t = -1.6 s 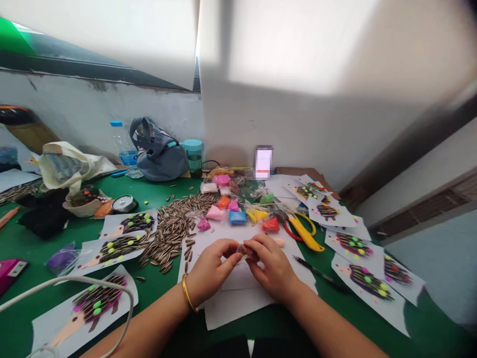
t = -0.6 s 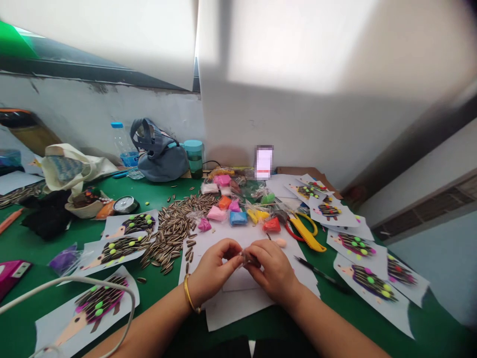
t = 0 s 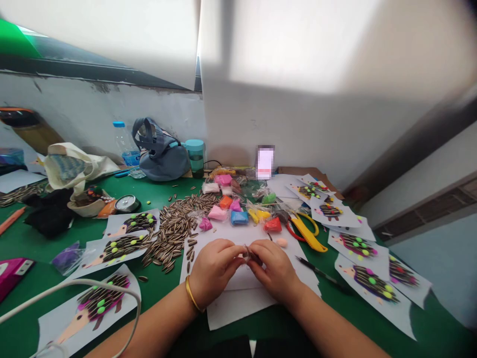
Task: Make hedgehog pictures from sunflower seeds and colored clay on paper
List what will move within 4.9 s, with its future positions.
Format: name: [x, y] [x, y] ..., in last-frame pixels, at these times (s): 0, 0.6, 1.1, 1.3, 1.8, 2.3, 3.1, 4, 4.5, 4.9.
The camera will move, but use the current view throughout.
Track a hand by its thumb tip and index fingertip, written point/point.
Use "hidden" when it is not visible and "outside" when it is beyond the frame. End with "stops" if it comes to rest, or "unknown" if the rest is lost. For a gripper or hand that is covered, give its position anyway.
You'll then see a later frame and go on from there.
small bag of brown clay: [251, 256] [251, 259] [249, 260] [248, 258] [251, 259] [251, 256] [259, 248] [270, 238] [292, 225] [293, 231]
left hand: [243, 258]/[247, 251] [241, 258]/[246, 252] [243, 259]/[245, 260] [240, 258]/[236, 263] [243, 259]/[240, 263] [239, 254]/[246, 249] [232, 242]/[234, 234] [235, 242]/[236, 238] stops
right hand: [249, 259]/[247, 256] [249, 261]/[249, 262] [246, 262]/[246, 262] [246, 263]/[248, 263] [250, 263]/[242, 252] [249, 263]/[243, 252] [253, 254]/[253, 235] [265, 242]/[262, 227] [296, 229]/[289, 218] [298, 235]/[288, 217]

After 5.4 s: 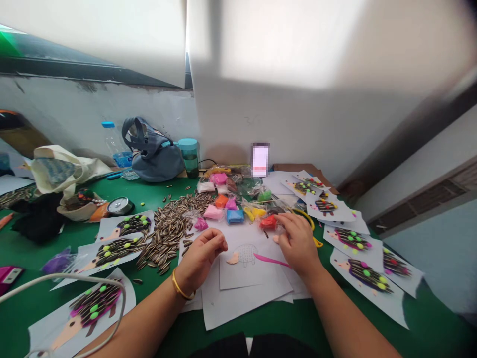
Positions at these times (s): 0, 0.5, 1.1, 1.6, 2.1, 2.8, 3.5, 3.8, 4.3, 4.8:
left hand: [224, 236]/[222, 244] [241, 256]/[238, 263] [246, 259]/[242, 266] [246, 261]/[243, 268] [245, 263]/[243, 263] [247, 269]/[239, 270] [241, 264]/[242, 264] [236, 257]/[247, 249] [241, 259]/[236, 260] [237, 254]/[235, 257]
right hand: [285, 232]/[275, 217] [242, 264]/[240, 256] [247, 261]/[242, 262] [246, 263]/[243, 263] [248, 260]/[245, 263] [246, 265]/[244, 271] [246, 259]/[248, 265] [247, 257]/[244, 254] [246, 262]/[251, 267] [252, 249]/[251, 250]

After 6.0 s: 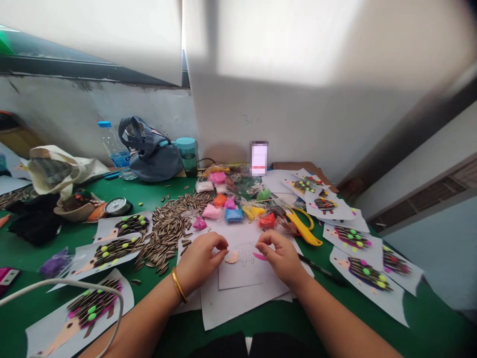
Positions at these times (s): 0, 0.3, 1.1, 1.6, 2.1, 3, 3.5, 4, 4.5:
small bag of brown clay: [286, 227] [286, 227] [286, 227] [286, 227] [286, 227] [286, 227] [286, 227] [287, 226] [271, 235]
left hand: [226, 249]/[226, 250] [225, 257]/[224, 258] [226, 260]/[227, 260] [225, 262]/[228, 262] [223, 262]/[230, 262] [224, 262]/[231, 254] [241, 261]/[243, 261] [238, 259]/[238, 263] [235, 257]/[242, 255]
right hand: [257, 241]/[259, 249] [258, 241]/[260, 250] [257, 242]/[260, 252] [256, 244]/[258, 253] [256, 243]/[258, 253] [258, 238]/[251, 231] [242, 259]/[233, 239] [292, 229]/[287, 210] [270, 239]/[264, 227]

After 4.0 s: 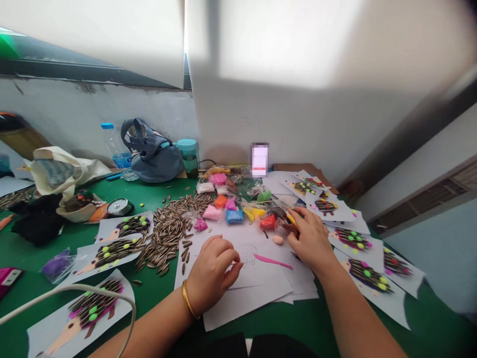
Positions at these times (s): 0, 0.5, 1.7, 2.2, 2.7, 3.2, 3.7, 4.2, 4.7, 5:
small bag of brown clay: [288, 228] [272, 236] [251, 257] [250, 259] [274, 231] [290, 226] hidden hidden hidden hidden
left hand: [239, 261]/[239, 264] [236, 258]/[243, 256] [239, 263]/[253, 257] [242, 266]/[248, 258] [236, 260]/[238, 258] [237, 259]/[241, 258] [235, 260]/[243, 258] [234, 256]/[242, 256] stops
right hand: [292, 231]/[287, 212] [271, 240]/[265, 228] [249, 264]/[239, 246] [249, 267]/[238, 251] [276, 235]/[269, 227] [286, 226]/[283, 217] [278, 217]/[275, 210] [280, 214]/[277, 208] [283, 211]/[281, 203] [280, 212]/[278, 204]

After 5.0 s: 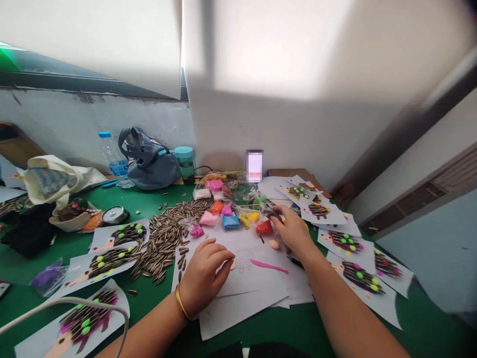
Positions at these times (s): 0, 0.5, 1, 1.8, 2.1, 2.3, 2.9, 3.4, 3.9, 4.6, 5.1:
small bag of black clay: [272, 213] [257, 223] [244, 258] stops
right hand: [275, 217]/[273, 209] [264, 228]/[258, 218] [239, 268]/[238, 252] stops

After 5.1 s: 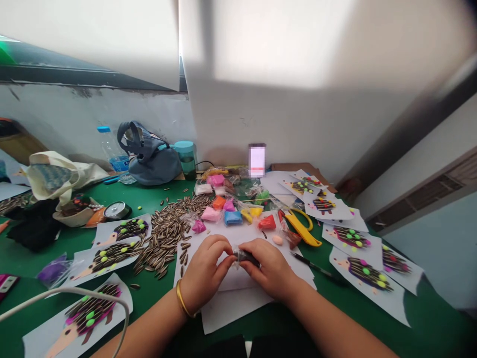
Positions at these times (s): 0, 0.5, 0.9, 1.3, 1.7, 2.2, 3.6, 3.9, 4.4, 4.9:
small bag of black clay: [245, 257] [246, 256] [245, 256] [246, 254] [247, 254] [247, 254] hidden [248, 227] stops
left hand: [232, 255]/[232, 257] [232, 254]/[235, 252] [232, 251]/[233, 251] [229, 248]/[229, 250] [229, 249]/[229, 247] [222, 243]/[224, 251] [229, 244]/[234, 250] [224, 240]/[229, 255] [221, 238]/[222, 256] [230, 246]/[227, 253]
right hand: [243, 262]/[238, 250] [244, 260]/[239, 249] [243, 262]/[238, 249] [244, 260]/[239, 247] [244, 260]/[240, 246] [243, 260]/[239, 248] [236, 250]/[227, 245] [234, 255]/[222, 250] [231, 268]/[219, 250] [251, 251]/[240, 240]

